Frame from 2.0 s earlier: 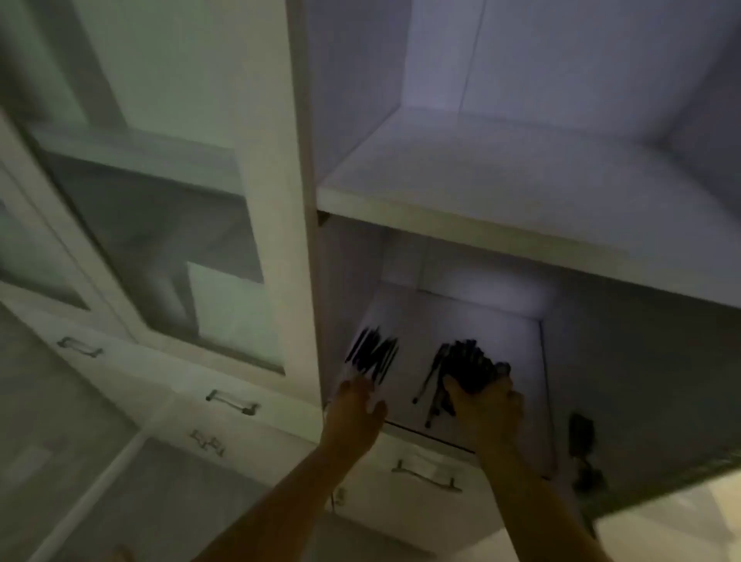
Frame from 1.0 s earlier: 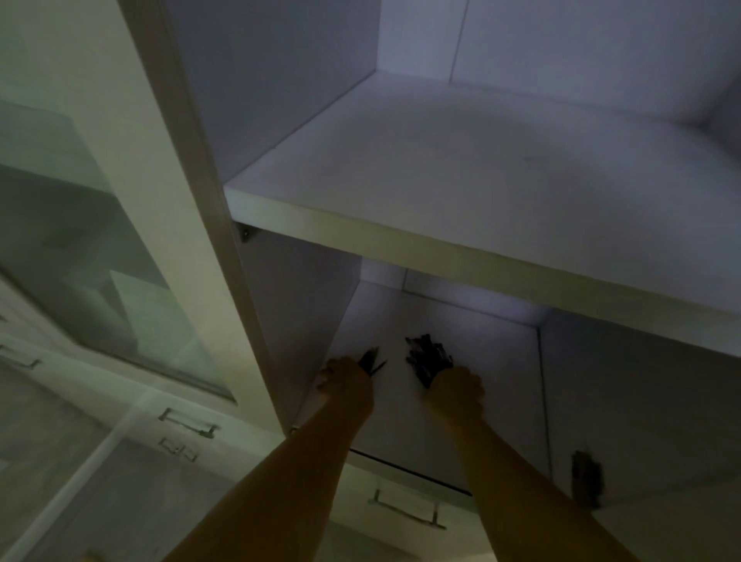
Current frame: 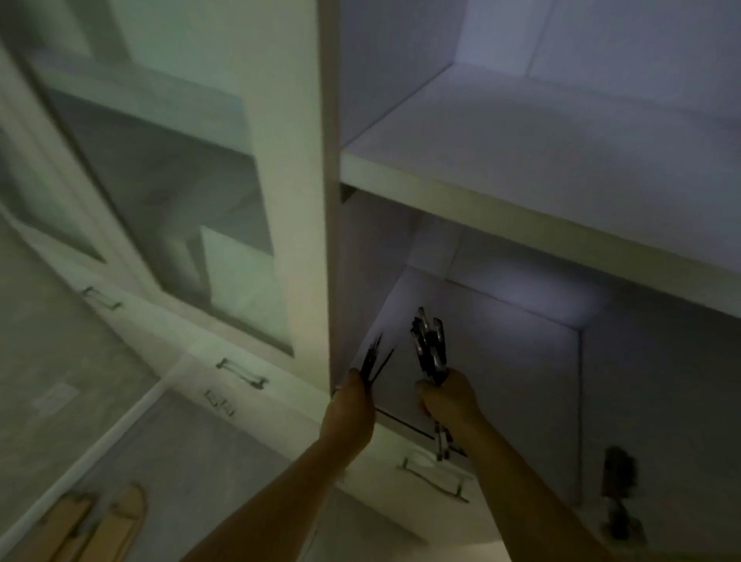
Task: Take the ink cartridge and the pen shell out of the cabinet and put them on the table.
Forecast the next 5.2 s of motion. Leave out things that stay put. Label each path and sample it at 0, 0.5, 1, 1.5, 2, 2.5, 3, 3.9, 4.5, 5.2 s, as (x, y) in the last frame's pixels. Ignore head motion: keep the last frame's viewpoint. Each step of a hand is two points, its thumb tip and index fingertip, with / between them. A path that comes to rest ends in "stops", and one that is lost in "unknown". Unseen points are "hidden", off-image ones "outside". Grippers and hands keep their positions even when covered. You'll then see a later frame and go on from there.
bunch of thin black ink cartridges: (369, 366) outside outside hidden hidden hidden hidden hidden hidden hidden
bunch of black and clear pens: (433, 362) (225, 514) outside hidden hidden hidden hidden hidden hidden hidden
left hand: (364, 381)/(361, 384) outside outside unknown
right hand: (421, 387)/(422, 391) (245, 537)/(245, 537) outside unknown

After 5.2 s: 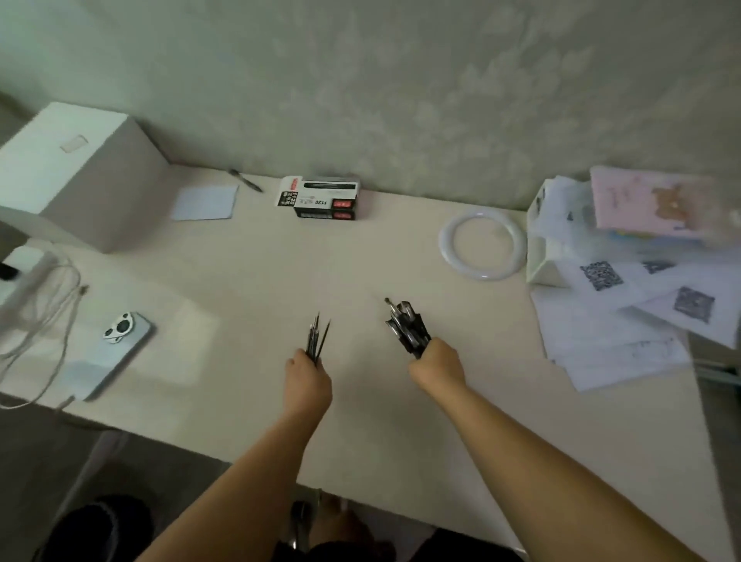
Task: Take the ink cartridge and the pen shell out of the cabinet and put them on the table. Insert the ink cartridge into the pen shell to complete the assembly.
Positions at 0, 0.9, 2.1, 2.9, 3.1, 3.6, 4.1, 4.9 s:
bunch of thin black ink cartridges: (314, 345) (316, 324) (302, 343) (299, 344) (294, 331) (304, 304) (245, 335) (245, 335)
bunch of black and clear pens: (413, 334) (353, 321) (315, 392) (316, 382) stops
clear pen shell with black grip: hidden hidden (320, 353) (320, 353) (320, 353) (311, 298) (280, 309) (288, 323)
clear pen cap with black clip: hidden hidden hidden hidden hidden (308, 274) (292, 286) (317, 313)
left hand: (314, 359)/(309, 367) (326, 333)/(296, 313) (313, 333)/(310, 310) (313, 354)/(309, 321) (299, 336)/(301, 310) (308, 302)/(304, 278) (297, 301)/(305, 303) (312, 321)/(295, 316)
right hand: (414, 361)/(421, 353) (346, 341)/(406, 320) (345, 347)/(352, 341) (347, 358)/(351, 362) (340, 356)/(345, 358) (330, 298)/(330, 301) (299, 315)/(292, 313) (320, 305)/(320, 313)

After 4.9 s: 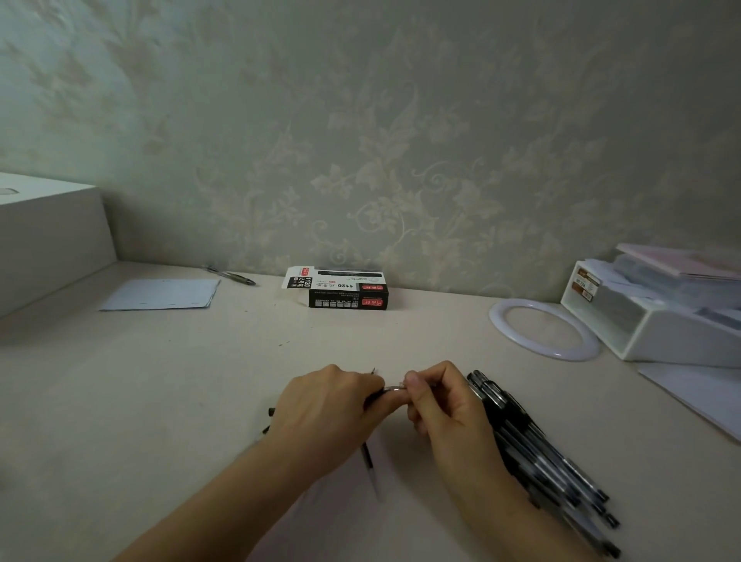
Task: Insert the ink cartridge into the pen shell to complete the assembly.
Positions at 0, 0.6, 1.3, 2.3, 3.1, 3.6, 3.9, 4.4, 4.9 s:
clear pen shell with black grip: (373, 397) (363, 380) (397, 400) (402, 402) (393, 397) (404, 395) (398, 393) (364, 390) (355, 417)
clear pen cap with black clip: (411, 386) (380, 422) (402, 447) stops
small silver pen tip cone: hidden (385, 376) (407, 398) (419, 401) (423, 417) (426, 428) stops
thin black ink cartridge: hidden hidden hidden hidden (423, 406) (445, 396) (565, 382) (566, 411) (567, 455)
left hand: (412, 396)/(354, 411) (378, 376)/(370, 373) (409, 401)/(409, 396) (411, 397)/(418, 388) (399, 395)/(407, 388) (410, 402)/(417, 395) (402, 397)/(407, 391) (378, 391)/(367, 394) (363, 433)/(333, 437)
right hand: (408, 376)/(406, 394) (383, 403)/(393, 382) (407, 400)/(405, 392) (417, 400)/(420, 380) (423, 416)/(417, 394) (440, 374)/(429, 370) (559, 338)/(554, 343) (519, 391)/(524, 402) (443, 397)/(438, 399)

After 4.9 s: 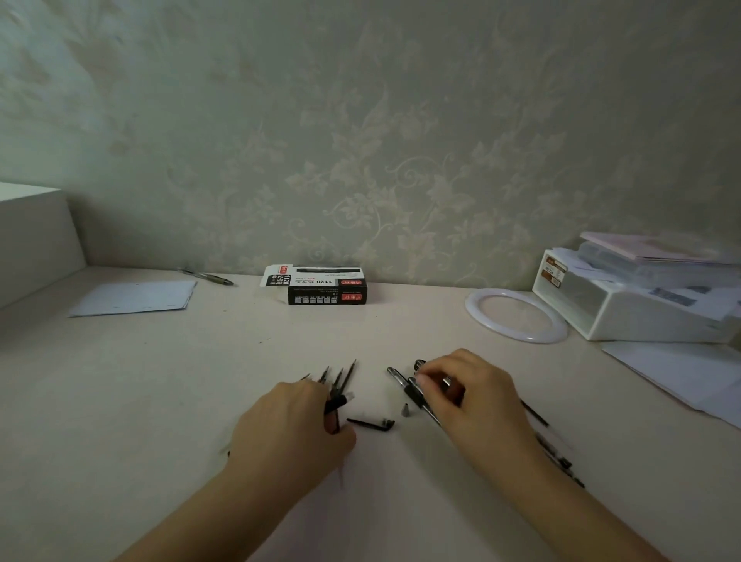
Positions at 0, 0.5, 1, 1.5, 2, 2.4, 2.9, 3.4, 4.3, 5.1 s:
clear pen shell with black grip: (335, 403) (359, 387) (358, 389) (359, 391) (359, 394) (353, 389) (354, 395) (365, 399) (365, 397) (347, 384)
clear pen cap with black clip: (373, 424) (373, 424) (373, 424) (373, 424) (373, 424) (373, 424) (373, 424) (373, 424) (373, 424) (400, 382)
small silver pen tip cone: (405, 410) (405, 410) (405, 410) (405, 410) (405, 410) (404, 394) (403, 374) (393, 393) (392, 393) (374, 378)
thin black ink cartridge: (346, 380) (400, 360) (439, 354) (443, 355) (429, 356) (379, 375) (383, 384) hidden hidden hidden
left hand: (344, 419)/(315, 425) (388, 395)/(367, 407) (386, 383)/(389, 384) (387, 387)/(393, 384) (388, 390)/(392, 390) (380, 383)/(382, 384) (381, 387)/(388, 389) (389, 399)/(392, 397) (388, 397)/(392, 394) (360, 377)/(369, 371)
right hand: (420, 381)/(415, 383) (383, 385)/(378, 390) (441, 347)/(429, 360) (442, 349)/(430, 361) (418, 360)/(410, 366) (396, 408)/(397, 391) (408, 372)/(406, 369) (395, 378)/(393, 405) (390, 385)/(391, 406) (414, 383)/(404, 378)

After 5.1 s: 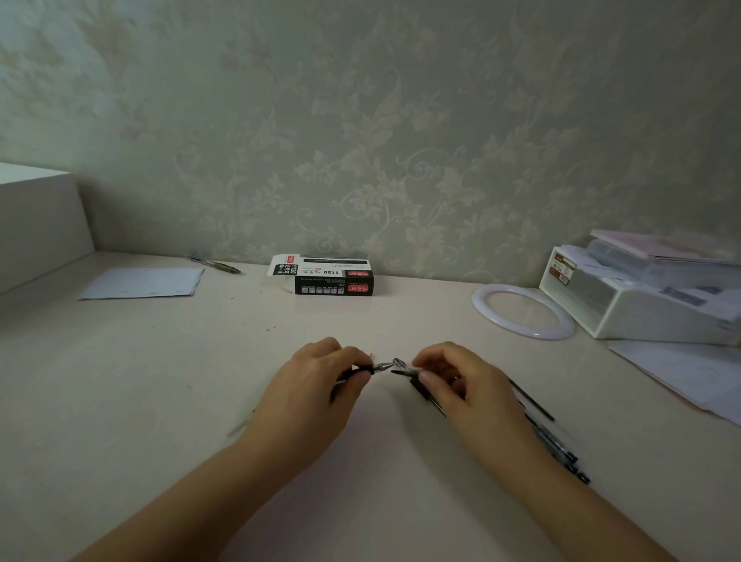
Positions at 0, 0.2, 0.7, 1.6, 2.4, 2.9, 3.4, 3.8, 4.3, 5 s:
clear pen shell with black grip: (357, 372) (363, 376) (367, 379) (262, 365) (237, 394) stops
clear pen cap with black clip: (409, 372) (398, 375) (393, 380) (281, 357) stops
clear pen shell with black grip: hidden hidden hidden (415, 389) (390, 365) (371, 375) (355, 369) (368, 380) (382, 382) (377, 381)
clear pen cap with black clip: hidden hidden hidden (398, 370) (426, 349) (405, 365) (400, 395) (400, 406) stops
small silver pen tip cone: hidden hidden hidden hidden hidden hidden (376, 363) (391, 376) (395, 385) (394, 389)
left hand: (368, 366)/(377, 360) (378, 373)/(387, 368) (384, 372)/(389, 372) (262, 353)/(255, 360) (387, 370)/(389, 366) (398, 375)/(356, 391) (366, 367)/(351, 370) (384, 380)/(374, 379) (389, 381)/(388, 386) (385, 382)/(378, 403)
right hand: (421, 374)/(411, 368) (412, 376)/(403, 369) (401, 380)/(396, 372) (406, 385)/(420, 386) (406, 350)/(393, 359) (397, 362)/(391, 373) (400, 394)/(400, 396) (399, 362)/(397, 370) (399, 375)/(396, 378) (394, 392)/(393, 384)

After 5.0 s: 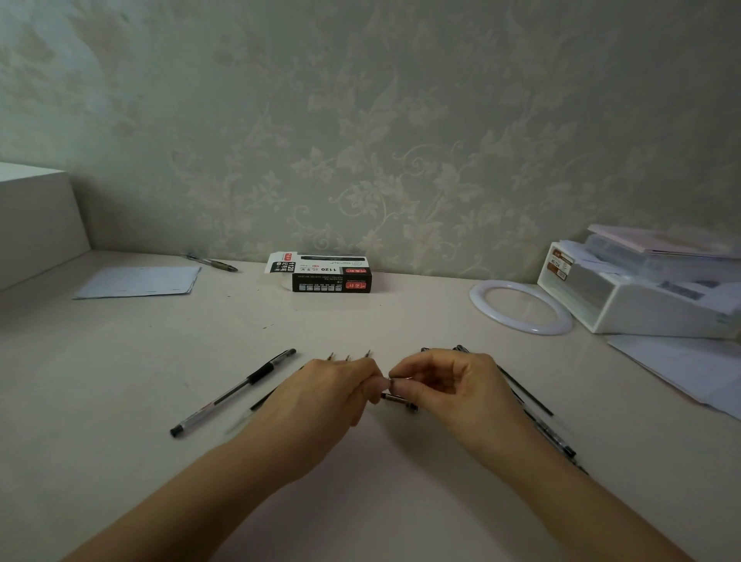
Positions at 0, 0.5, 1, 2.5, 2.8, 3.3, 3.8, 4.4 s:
clear pen shell with black grip: (375, 377) (372, 377) (379, 375) (379, 370) (366, 366) (334, 371) (334, 370) (333, 349)
thin black ink cartridge: hidden hidden hidden (396, 360) (453, 330) hidden hidden (520, 393)
thin black ink cartridge: (357, 375) (357, 375) (357, 375) (357, 375) (357, 375) (357, 375) (355, 376) (361, 346)
left hand: (383, 378)/(375, 399) (388, 380)/(375, 380) (389, 376)/(385, 384) (388, 379)/(385, 365) (375, 370)/(371, 366) (355, 383)/(330, 378) (334, 379)/(316, 393) (335, 351)/(321, 368)
right hand: (392, 388)/(391, 380) (393, 379)/(390, 365) (397, 363)/(392, 369) (400, 359)/(391, 356) (491, 309)/(485, 311) (494, 362)/(494, 367) (465, 338)/(461, 343) (361, 449)/(385, 424)

